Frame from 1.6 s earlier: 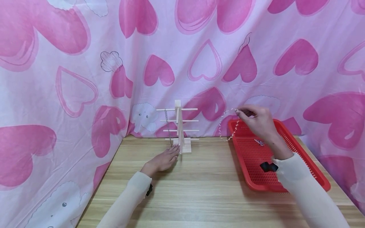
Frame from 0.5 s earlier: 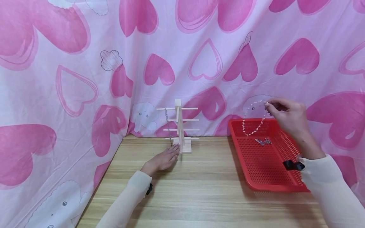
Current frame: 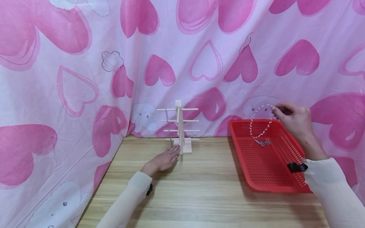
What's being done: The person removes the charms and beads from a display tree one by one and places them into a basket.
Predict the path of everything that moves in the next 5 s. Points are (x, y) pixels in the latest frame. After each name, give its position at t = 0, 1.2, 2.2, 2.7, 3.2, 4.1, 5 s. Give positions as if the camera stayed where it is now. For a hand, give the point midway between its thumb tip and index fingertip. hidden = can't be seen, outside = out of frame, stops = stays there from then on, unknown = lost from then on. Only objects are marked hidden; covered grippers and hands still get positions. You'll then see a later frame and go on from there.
white bead bracelet: (262, 122) (252, 136) (253, 142) (253, 147) stops
right hand: (275, 107) (262, 126) (265, 135) (267, 138) (264, 136) (229, 126) (191, 150)

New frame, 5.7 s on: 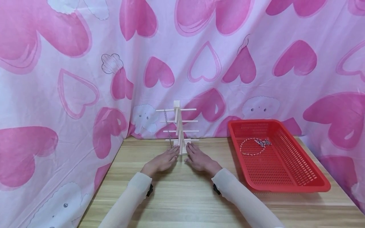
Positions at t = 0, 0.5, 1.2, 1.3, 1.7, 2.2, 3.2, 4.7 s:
thin silver chain necklace with pendant: (168, 128) (168, 128) (168, 128) (168, 128) (168, 128) (168, 128) (169, 128) (158, 129)
left hand: (178, 154) (179, 154) (174, 147) (173, 143) (167, 127) (163, 116) (166, 114) (153, 112)

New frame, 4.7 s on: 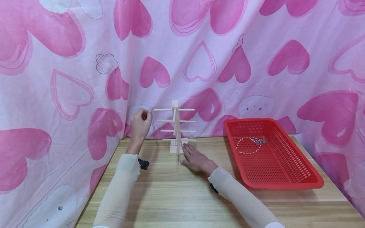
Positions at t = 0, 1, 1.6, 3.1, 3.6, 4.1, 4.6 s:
thin silver chain necklace with pendant: (154, 129) (153, 131) (152, 132) (161, 137) (169, 137) (182, 136) (196, 134)
left hand: (149, 112) (145, 113) (145, 114) (155, 116) (166, 116) (180, 115) (198, 113)

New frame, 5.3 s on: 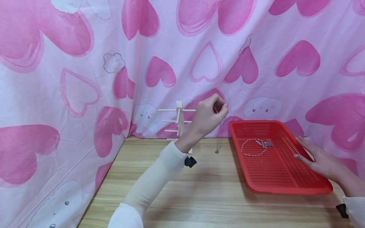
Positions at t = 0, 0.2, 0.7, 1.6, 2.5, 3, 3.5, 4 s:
thin silver chain necklace with pendant: (221, 131) (226, 129) (240, 127) (265, 132) (271, 152) (267, 157) (262, 163) (261, 167)
left hand: (227, 107) (233, 105) (250, 103) (279, 107) (286, 133) (281, 142) (279, 153) (274, 161)

